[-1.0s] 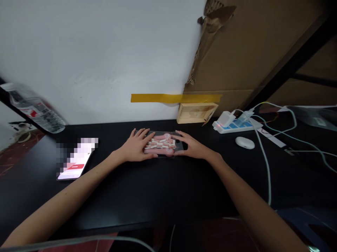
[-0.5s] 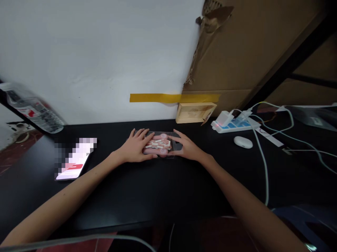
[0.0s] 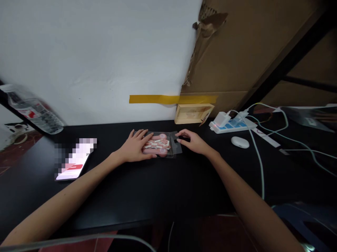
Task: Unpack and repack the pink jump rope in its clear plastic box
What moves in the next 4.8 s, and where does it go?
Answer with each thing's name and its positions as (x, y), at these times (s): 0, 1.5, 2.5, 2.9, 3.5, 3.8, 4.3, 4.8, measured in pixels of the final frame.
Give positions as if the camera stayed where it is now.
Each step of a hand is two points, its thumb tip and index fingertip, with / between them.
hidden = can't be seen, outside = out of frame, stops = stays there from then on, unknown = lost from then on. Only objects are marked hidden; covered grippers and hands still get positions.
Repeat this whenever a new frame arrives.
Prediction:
left hand: (156, 156)/(154, 134) (153, 152)/(151, 131) (153, 152)/(151, 132) (152, 151)/(150, 132) (153, 151)/(151, 132) (154, 151)/(151, 132) (154, 151)/(151, 132) (153, 147)/(150, 134)
right hand: (177, 140)/(176, 136) (168, 149)/(169, 134) (169, 144)/(166, 135) (172, 139)/(171, 138) (166, 152)/(163, 136) (165, 151)/(163, 135) (165, 151)/(163, 135) (171, 141)/(169, 134)

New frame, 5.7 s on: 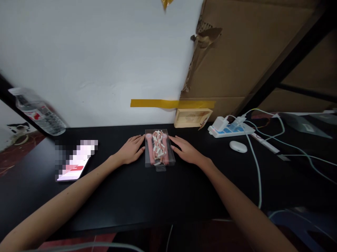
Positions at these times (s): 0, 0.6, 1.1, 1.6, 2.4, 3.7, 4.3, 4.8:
clear plastic box: (159, 148) (160, 147) (161, 148) (162, 148) (162, 147) (157, 148) (153, 144) (151, 143)
right hand: (171, 146)/(167, 136) (173, 148)/(170, 138) (173, 149)/(170, 136) (175, 152)/(170, 137) (174, 147)/(169, 139) (172, 149)/(174, 131) (169, 151)/(167, 139) (166, 157)/(166, 140)

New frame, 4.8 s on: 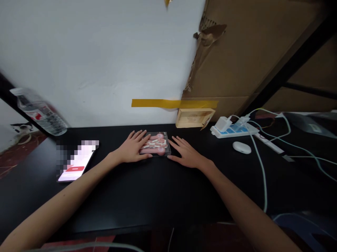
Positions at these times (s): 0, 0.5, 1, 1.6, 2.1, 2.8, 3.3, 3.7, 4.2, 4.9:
pink beaded jump rope: (154, 144) (154, 145) (154, 144) (154, 145) (156, 147) (159, 146) (163, 145) (162, 146) (166, 147) (176, 146)
right hand: (168, 158)/(167, 140) (169, 155)/(168, 137) (171, 155)/(169, 141) (175, 147)/(169, 139) (171, 149)/(166, 145) (174, 146)/(171, 147) (179, 149)/(176, 136) (173, 156)/(169, 138) (175, 159)/(169, 139) (186, 154)/(177, 139)

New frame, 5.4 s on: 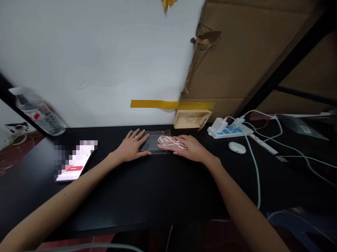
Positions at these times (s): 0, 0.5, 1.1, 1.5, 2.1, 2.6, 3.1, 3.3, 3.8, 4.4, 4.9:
clear plastic box: (151, 142) (145, 131) (147, 130) stops
pink beaded jump rope: (173, 143) (181, 140) (175, 146) (156, 150) (155, 149) (156, 146) (150, 137) (151, 142) (155, 147) (153, 148) (154, 150)
left hand: (151, 153)/(149, 135) (137, 138)/(137, 131) (136, 137)/(138, 131) (142, 137)/(143, 132) (156, 158)/(154, 141) (153, 155)/(152, 145) (156, 142)/(157, 146) (158, 145)/(162, 149) (152, 141)/(168, 147) (158, 150)/(166, 152) (154, 146)/(167, 151)
right hand: (174, 153)/(172, 137) (182, 148)/(179, 135) (182, 157)/(175, 141) (159, 162)/(155, 142) (157, 156)/(153, 142) (158, 148)/(156, 138) (171, 126)/(158, 126) (156, 118)/(143, 121) (157, 123)/(148, 121) (155, 124)/(141, 130) (153, 125)/(144, 133)

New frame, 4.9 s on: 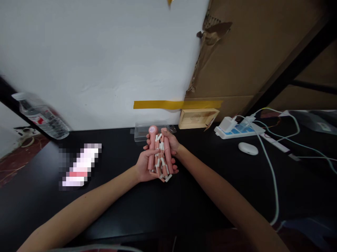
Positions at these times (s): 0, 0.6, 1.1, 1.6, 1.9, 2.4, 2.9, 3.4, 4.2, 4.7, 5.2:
pink beaded jump rope: (160, 153) (159, 154) (160, 154) (160, 155) (160, 154) (161, 155) (161, 156) (162, 157) (157, 137) (163, 152) (161, 154)
left hand: (159, 149)/(174, 154) (165, 158)/(173, 158) (158, 148)/(175, 154) (158, 148)/(176, 154) (157, 146)/(176, 153) (158, 147)/(177, 154) (159, 146)/(178, 154) (160, 147)/(178, 156) (160, 147)/(157, 143) (170, 165)/(163, 147) (158, 159)/(159, 146)
right hand: (158, 127)/(148, 135) (164, 120)/(144, 133) (165, 120)/(145, 136) (166, 119)/(148, 133) (168, 119)/(146, 134) (167, 121)/(144, 131) (166, 121)/(145, 131) (166, 121)/(145, 131) (185, 115)/(171, 117) (172, 150)/(166, 139) (161, 162)/(160, 143)

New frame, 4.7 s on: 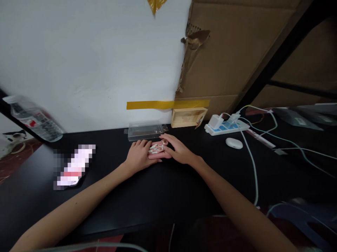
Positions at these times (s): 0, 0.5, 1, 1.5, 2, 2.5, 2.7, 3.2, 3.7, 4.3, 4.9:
clear plastic box: (146, 131) (146, 131) (146, 131) (145, 131) (141, 136) (140, 138) (138, 143) (141, 147) (142, 145) (145, 147) (149, 146)
pink beaded jump rope: (155, 150) (154, 152) (154, 152) (148, 153) (161, 151) (166, 147) (167, 147) (168, 145) (165, 144) (163, 146) (162, 145)
left hand: (162, 162)/(156, 145) (151, 156)/(152, 144) (150, 155)/(152, 142) (142, 140)/(142, 132) (136, 137)/(133, 128) (137, 144)/(137, 133) (139, 150)/(137, 134) (141, 160)/(144, 136) (146, 157)/(145, 135) (150, 158)/(147, 137) (145, 158)/(145, 136)
right hand: (163, 147)/(158, 137) (154, 159)/(153, 141) (155, 161)/(151, 143) (149, 163)/(146, 146) (164, 157)/(158, 144) (167, 157)/(165, 139) (169, 156)/(166, 137) (169, 154)/(169, 136) (167, 150)/(166, 136) (172, 139)/(167, 132) (175, 155)/(170, 133)

